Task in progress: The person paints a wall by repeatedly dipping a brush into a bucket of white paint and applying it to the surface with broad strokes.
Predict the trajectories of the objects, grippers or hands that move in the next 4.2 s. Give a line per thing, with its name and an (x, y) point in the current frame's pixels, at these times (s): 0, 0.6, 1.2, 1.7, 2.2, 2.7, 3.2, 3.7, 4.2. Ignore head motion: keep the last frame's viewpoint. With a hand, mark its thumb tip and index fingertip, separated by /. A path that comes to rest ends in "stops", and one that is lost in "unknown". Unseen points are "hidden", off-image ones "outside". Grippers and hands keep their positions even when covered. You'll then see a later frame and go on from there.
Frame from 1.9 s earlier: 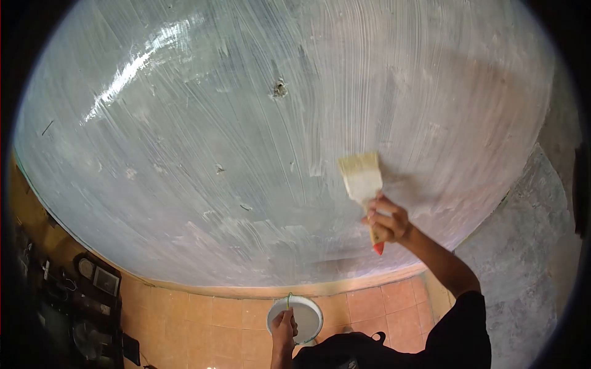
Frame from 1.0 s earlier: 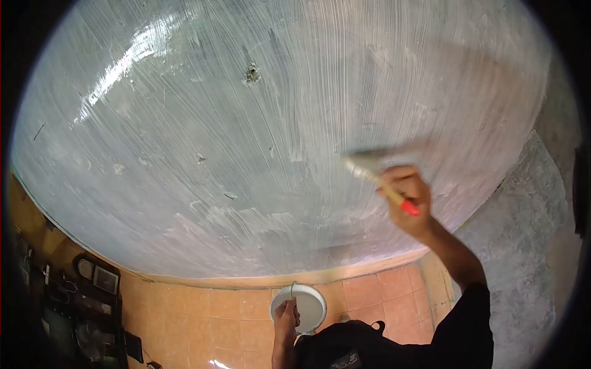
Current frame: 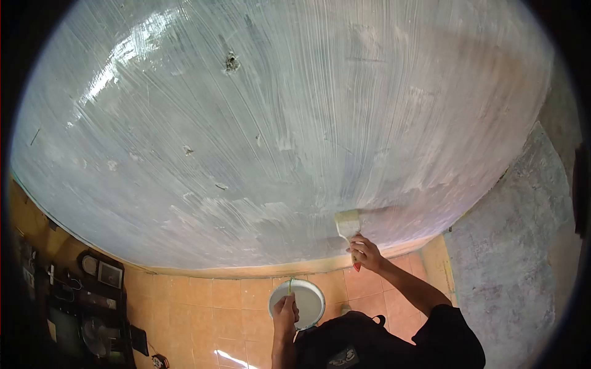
paintbrush with red-tipped wooden handle: (352, 236) (327, 262) (313, 274) (292, 267) (295, 265) (300, 266) (300, 266) (286, 282) (235, 157)
white paint bucket with green handle: (297, 305) (296, 300) (270, 287) (266, 287) (265, 285) (269, 284) (268, 285) (249, 283) (234, 281)
left hand: (292, 294)/(291, 305) (292, 290)/(296, 300) (268, 277)/(276, 288) (268, 275)/(276, 283) (269, 273)/(277, 280) (273, 272)/(280, 280) (268, 274)/(275, 281) (244, 269)/(250, 275) (230, 267)/(234, 274)
right hand: (349, 253)/(355, 252) (330, 264)/(334, 259) (323, 264)/(327, 261) (289, 261)/(294, 258) (291, 262)/(297, 260) (294, 263)/(299, 261) (305, 263)/(308, 260) (295, 292)/(292, 287) (255, 177)/(246, 162)

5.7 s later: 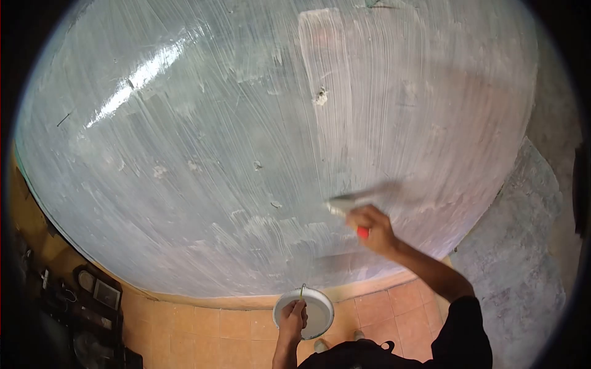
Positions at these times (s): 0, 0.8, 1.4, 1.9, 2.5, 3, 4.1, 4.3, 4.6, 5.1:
paintbrush with red-tipped wooden handle: (346, 215) (344, 209) (354, 213) (352, 215) (357, 224) (350, 20) (343, 237) (357, 205) (363, 180) (354, 259)
white paint bucket with green handle: (304, 314) (308, 315) (311, 316) (312, 317) (309, 318) (310, 316) (307, 323) (310, 323) (314, 322) (316, 324)
right hand: (355, 224)/(351, 223) (345, 224)/(346, 228) (356, 224)/(355, 223) (353, 230)/(354, 232) (361, 237)/(360, 236) (357, 32)/(356, 24) (348, 246)/(348, 246) (359, 215)/(359, 213) (361, 200)/(363, 201) (357, 269)/(355, 267)

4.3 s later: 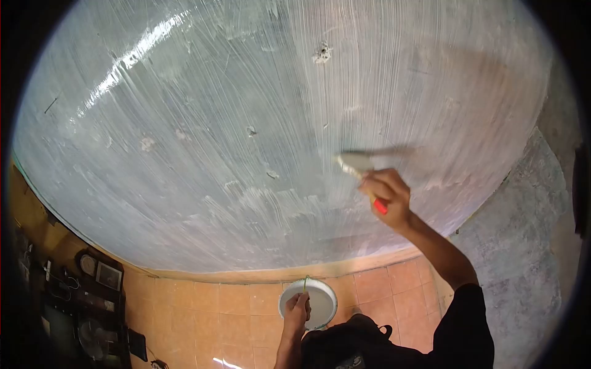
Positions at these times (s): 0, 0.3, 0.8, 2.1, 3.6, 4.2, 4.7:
paintbrush with red-tipped wooden handle: (362, 177) (370, 149) (356, 235) (382, 21) (367, 222) (378, 254) (361, 272)
white paint bucket with green handle: (307, 304) (312, 303) (313, 305) (315, 294) (339, 302) (343, 303) (325, 295)
left hand: (305, 294)/(307, 302) (310, 293)/(311, 301) (312, 294)/(314, 303) (313, 281)/(315, 290) (334, 292)/(336, 301) (336, 293)/(339, 302) (321, 288)/(324, 299)
right hand: (364, 189)/(365, 187) (367, 173)/(370, 173) (358, 247)/(356, 245) (384, 45)/(382, 39) (368, 234)/(369, 236) (379, 254)/(381, 250) (364, 262)/(364, 262)

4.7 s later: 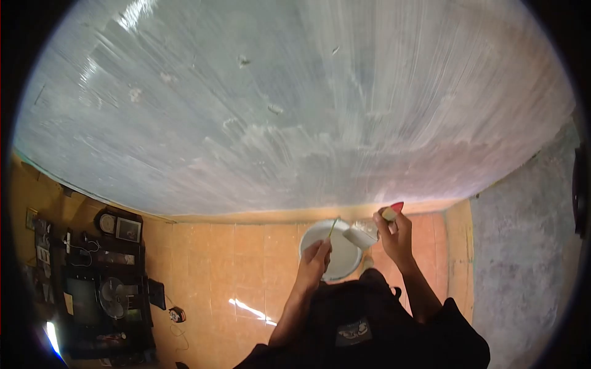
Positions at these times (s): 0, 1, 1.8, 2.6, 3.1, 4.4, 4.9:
paintbrush with red-tipped wooden handle: (372, 229) (288, 231) (290, 233) (281, 230) (279, 232) outside outside
white paint bucket with green handle: (331, 249) hidden (255, 243) (252, 244) (255, 240) (259, 235) (266, 235)
right hand: (376, 217)/(377, 216) (286, 226)/(293, 226) (285, 229)/(293, 228) (280, 231)/(283, 229) (280, 233)/(280, 230) outside outside

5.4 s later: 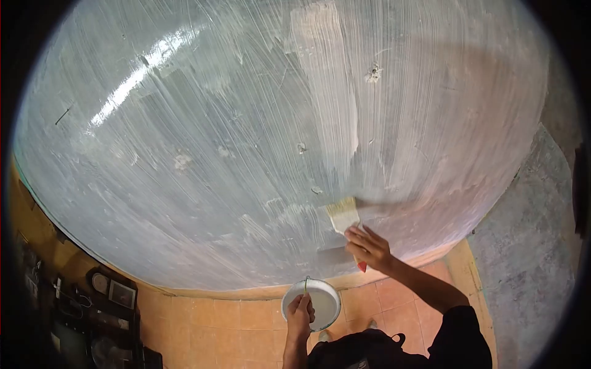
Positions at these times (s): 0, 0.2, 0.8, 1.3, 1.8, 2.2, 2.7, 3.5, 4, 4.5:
paintbrush with red-tipped wooden handle: (350, 230) (350, 243) (363, 132) (361, 175) (358, 249) (369, 193) (368, 196) (369, 110) outside (332, 213)
right hand: (353, 246)/(352, 246) (352, 254)/(351, 252) (362, 148)/(366, 139) (359, 195)/(366, 199) (362, 260)/(362, 260) (373, 203)/(373, 199) (370, 216)/(374, 218) (369, 122)/(370, 113) outside (335, 229)/(337, 231)

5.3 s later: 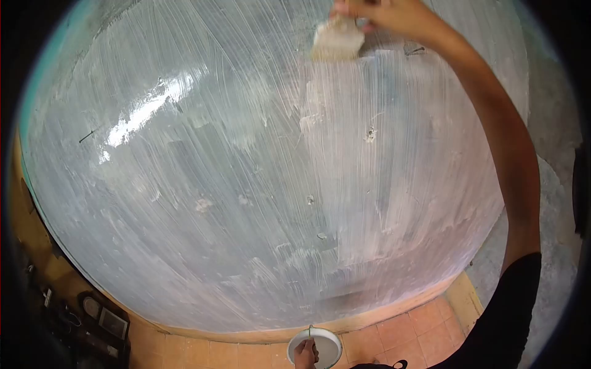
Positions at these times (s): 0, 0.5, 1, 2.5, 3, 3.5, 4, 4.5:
paintbrush with red-tipped wooden handle: (342, 25) (379, 59) (403, 57) (324, 146) (304, 91) (335, 248) (333, 292) (321, 349)
white paint bucket with green handle: (315, 349) (319, 347) (327, 346) (315, 358) (305, 361) (300, 364) (302, 365) (298, 356)
left hand: (306, 339)/(310, 346) (309, 338)/(313, 345) (318, 337)/(322, 344) (307, 348)/(311, 353) (298, 350)/(302, 355) (297, 354)/(296, 361) (300, 356)/(304, 363) (312, 357)/(308, 346)
right hand: (342, 12)/(350, 17) (384, 71)/(382, 63) (400, 53)/(395, 49) (316, 150)/(320, 146) (310, 105)/(300, 97) (336, 264)/(339, 265) (335, 298)/(337, 294) (319, 342)/(324, 338)

